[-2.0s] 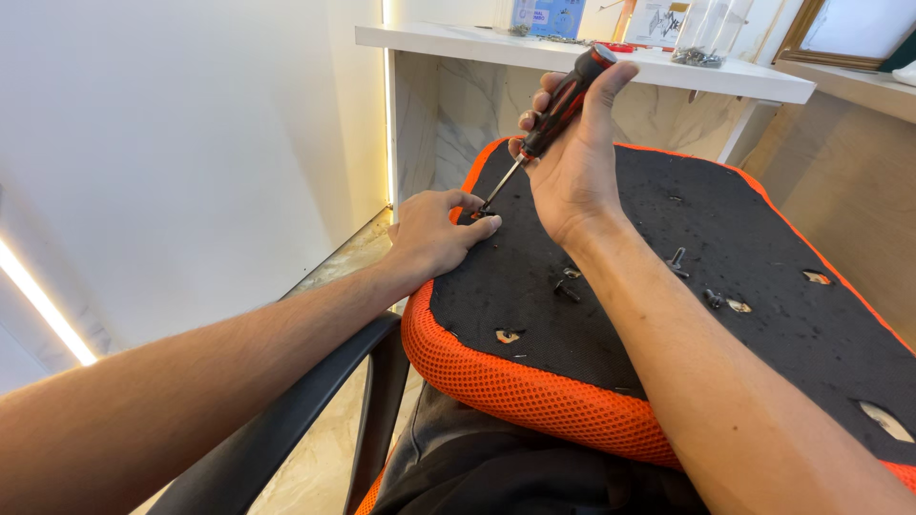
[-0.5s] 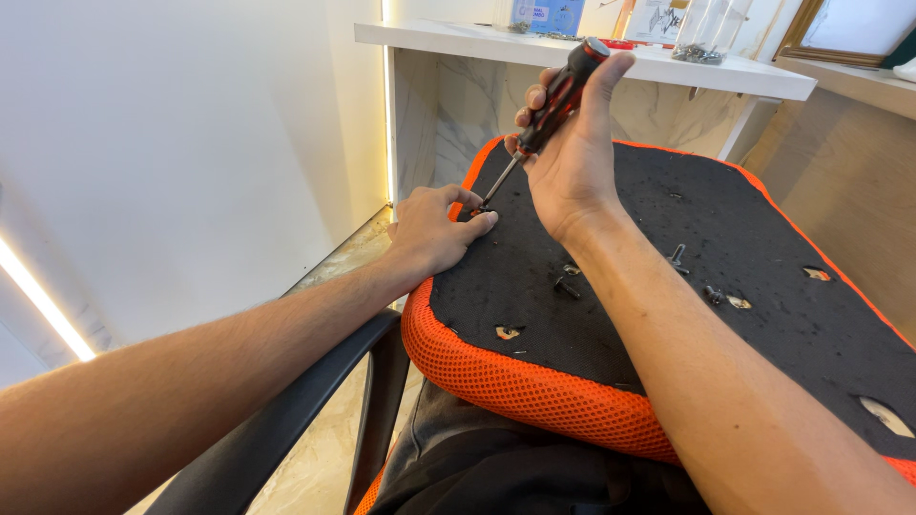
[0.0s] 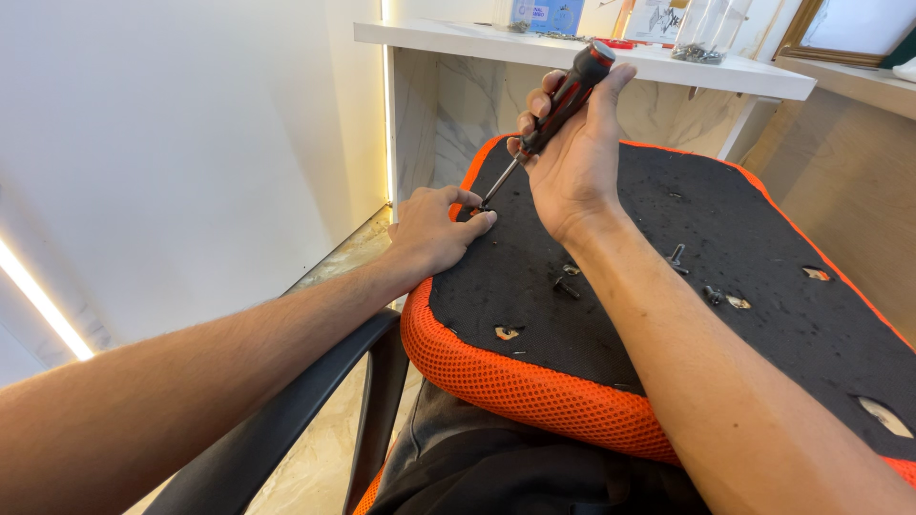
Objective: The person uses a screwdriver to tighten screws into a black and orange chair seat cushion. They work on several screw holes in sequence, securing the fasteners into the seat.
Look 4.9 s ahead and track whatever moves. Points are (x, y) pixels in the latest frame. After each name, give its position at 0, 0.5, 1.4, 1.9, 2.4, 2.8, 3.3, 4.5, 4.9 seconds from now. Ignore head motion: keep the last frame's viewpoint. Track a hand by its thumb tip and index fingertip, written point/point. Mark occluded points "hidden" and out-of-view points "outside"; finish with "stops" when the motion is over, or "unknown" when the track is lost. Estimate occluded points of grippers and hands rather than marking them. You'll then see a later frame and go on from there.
black and red screwdriver: (551, 122) (537, 108) (511, 95) (522, 86) (521, 87) (518, 79) (501, 71) (502, 69) (526, 74)
left hand: (491, 220)/(476, 208) (490, 218)/(481, 204) (495, 217)/(481, 203) (495, 211)/(482, 204) (485, 208)/(478, 195) (483, 206)/(477, 195) stops
right hand: (651, 54)/(551, 91) (617, 30)/(539, 69) (564, 15)/(499, 70) (578, 16)/(511, 58) (565, 19)/(513, 65) (568, 25)/(504, 63) (543, 15)/(482, 50) (547, 15)/(489, 62) (569, 22)/(519, 56)

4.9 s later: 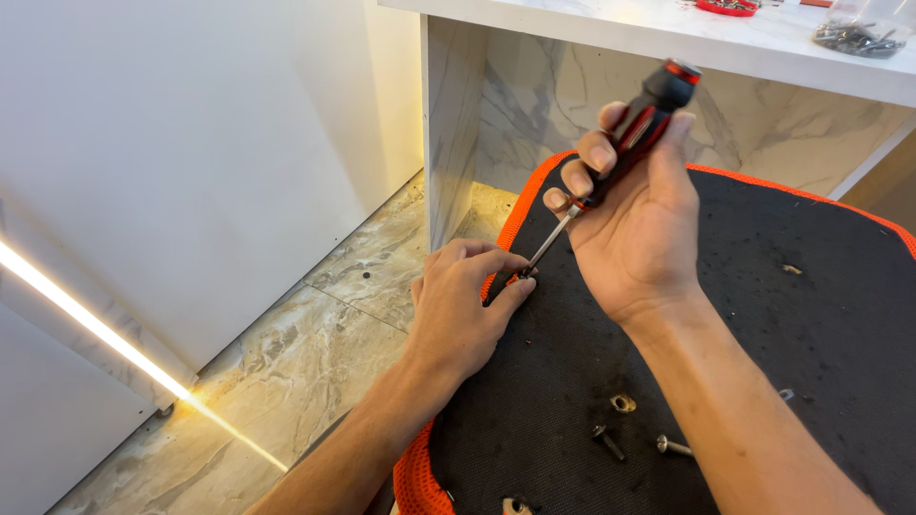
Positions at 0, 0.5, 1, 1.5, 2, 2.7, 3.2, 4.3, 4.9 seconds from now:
black and red screwdriver: (618, 154) (635, 166) (635, 161) (605, 188) (643, 182) (621, 171) (622, 163) (588, 156) (573, 148)
left hand: (527, 287)/(524, 266) (528, 287)/(526, 266) (528, 290)/(525, 268) (532, 288)/(526, 265) (542, 296)/(513, 283) (540, 287)/(532, 264) (548, 297)/(503, 289) (537, 288)/(518, 272) (537, 281)/(531, 271)
right hand: (703, 94)/(610, 120) (784, 114)/(651, 140) (746, 103)/(644, 124) (689, 107)/(628, 134) (740, 90)/(677, 122) (680, 100)/(637, 101) (677, 105)/(640, 81) (632, 110)/(600, 74) (655, 87)/(570, 119)

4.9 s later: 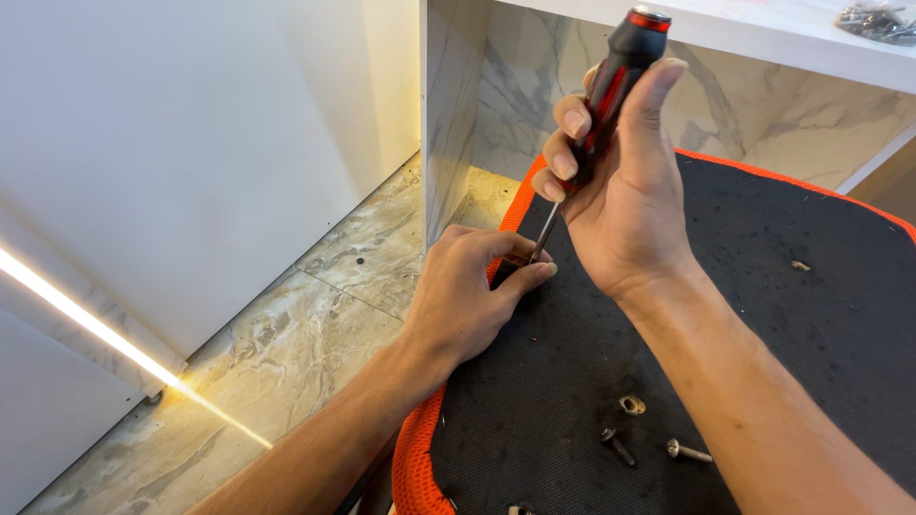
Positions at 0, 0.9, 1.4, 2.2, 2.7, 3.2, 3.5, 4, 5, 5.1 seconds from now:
black and red screwdriver: (597, 126) (624, 134) (623, 138) (646, 138) (631, 135) (631, 134) (631, 136) (649, 137) (651, 140) (644, 139)
left hand: (548, 271)/(542, 260) (551, 270)/(540, 258) (553, 276)/(543, 261) (549, 276)/(543, 256) (552, 277)/(546, 254) (554, 280)/(549, 259) (555, 279)/(546, 252) (547, 278)/(534, 242) (537, 276)/(526, 253) (539, 277)/(529, 251)
right hand: (696, 57)/(592, 95) (714, 84)/(600, 111) (696, 90)/(603, 114) (732, 93)/(625, 140) (740, 105)/(614, 127) (739, 99)/(607, 136) (728, 108)/(608, 137) (770, 96)/(622, 130) (772, 79)/(631, 126) (771, 96)/(641, 120)

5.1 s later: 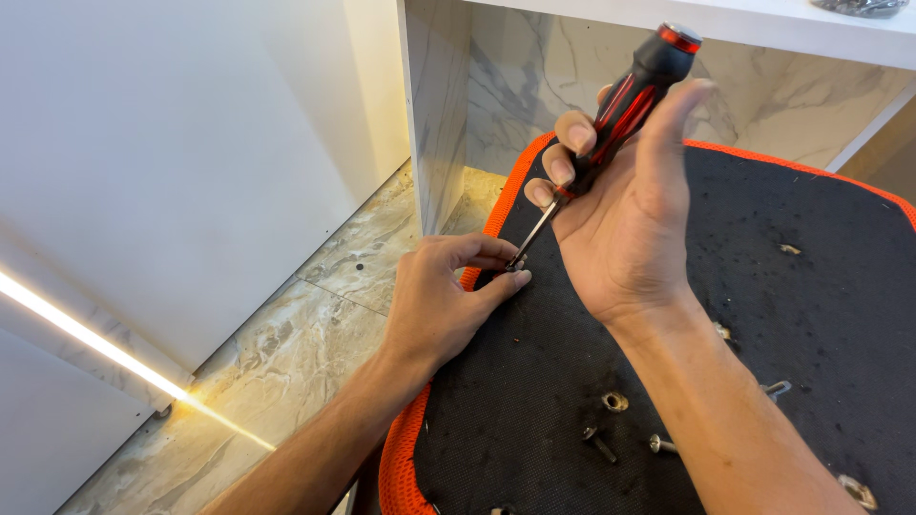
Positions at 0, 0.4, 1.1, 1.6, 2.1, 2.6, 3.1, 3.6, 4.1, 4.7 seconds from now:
left hand: (522, 275)/(512, 250) (526, 278)/(512, 252) (524, 278)/(514, 247) (525, 277)/(514, 251) (524, 277)/(514, 236) (525, 277)/(513, 224) (526, 276)/(512, 236) (524, 275)/(513, 246) stops
right hand: (727, 86)/(607, 116) (698, 79)/(578, 113) (721, 78)/(600, 122) (714, 75)/(582, 111) (711, 69)/(573, 116) (718, 76)/(585, 106) (696, 73)/(581, 93) (705, 67)/(586, 98) (724, 70)/(596, 103) (727, 86)/(600, 115)

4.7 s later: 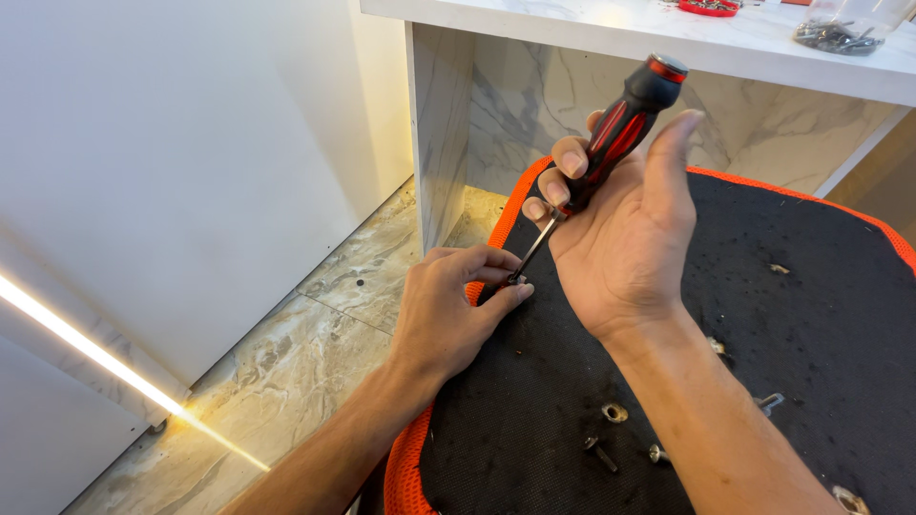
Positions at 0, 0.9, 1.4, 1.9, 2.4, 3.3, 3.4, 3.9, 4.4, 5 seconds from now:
right hand: (712, 113)/(596, 138) (690, 97)/(579, 144) (675, 103)/(579, 135) (677, 99)/(569, 133) (712, 109)/(595, 137) (689, 92)/(571, 142) (707, 107)/(578, 135) (684, 117)/(577, 132) (706, 100)/(586, 128) (709, 80)/(586, 126)

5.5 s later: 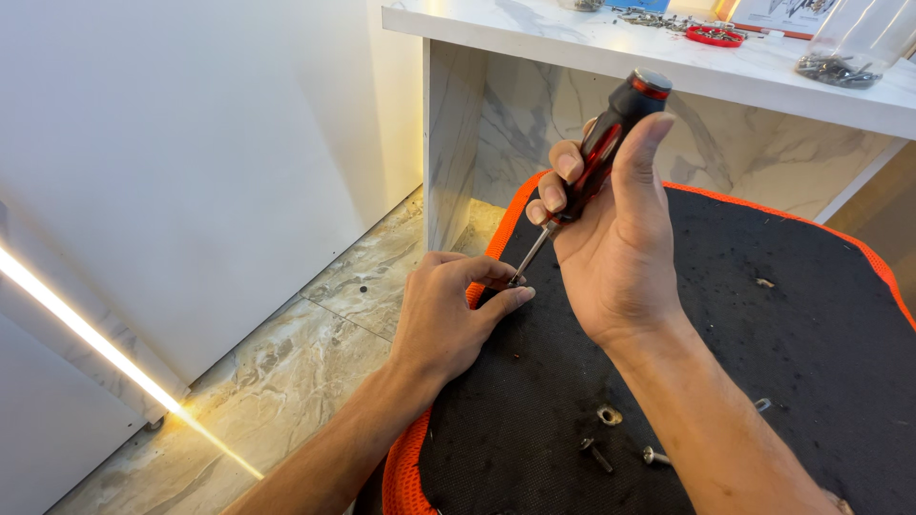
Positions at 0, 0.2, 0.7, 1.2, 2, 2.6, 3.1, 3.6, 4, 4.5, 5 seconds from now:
black and red screwdriver: (597, 164) (608, 166) (600, 162) (612, 166) (604, 166) (605, 168) (604, 166) (607, 169) (626, 176) (623, 172) (631, 174)
right hand: (691, 114)/(591, 146) (707, 109)/(596, 139) (718, 109)/(592, 144) (739, 117)/(608, 137) (712, 127)/(593, 144) (725, 122)/(605, 152) (711, 118)/(590, 147) (718, 124)/(595, 161) (742, 146)/(612, 179) (749, 130)/(627, 167) (761, 141)/(628, 166)

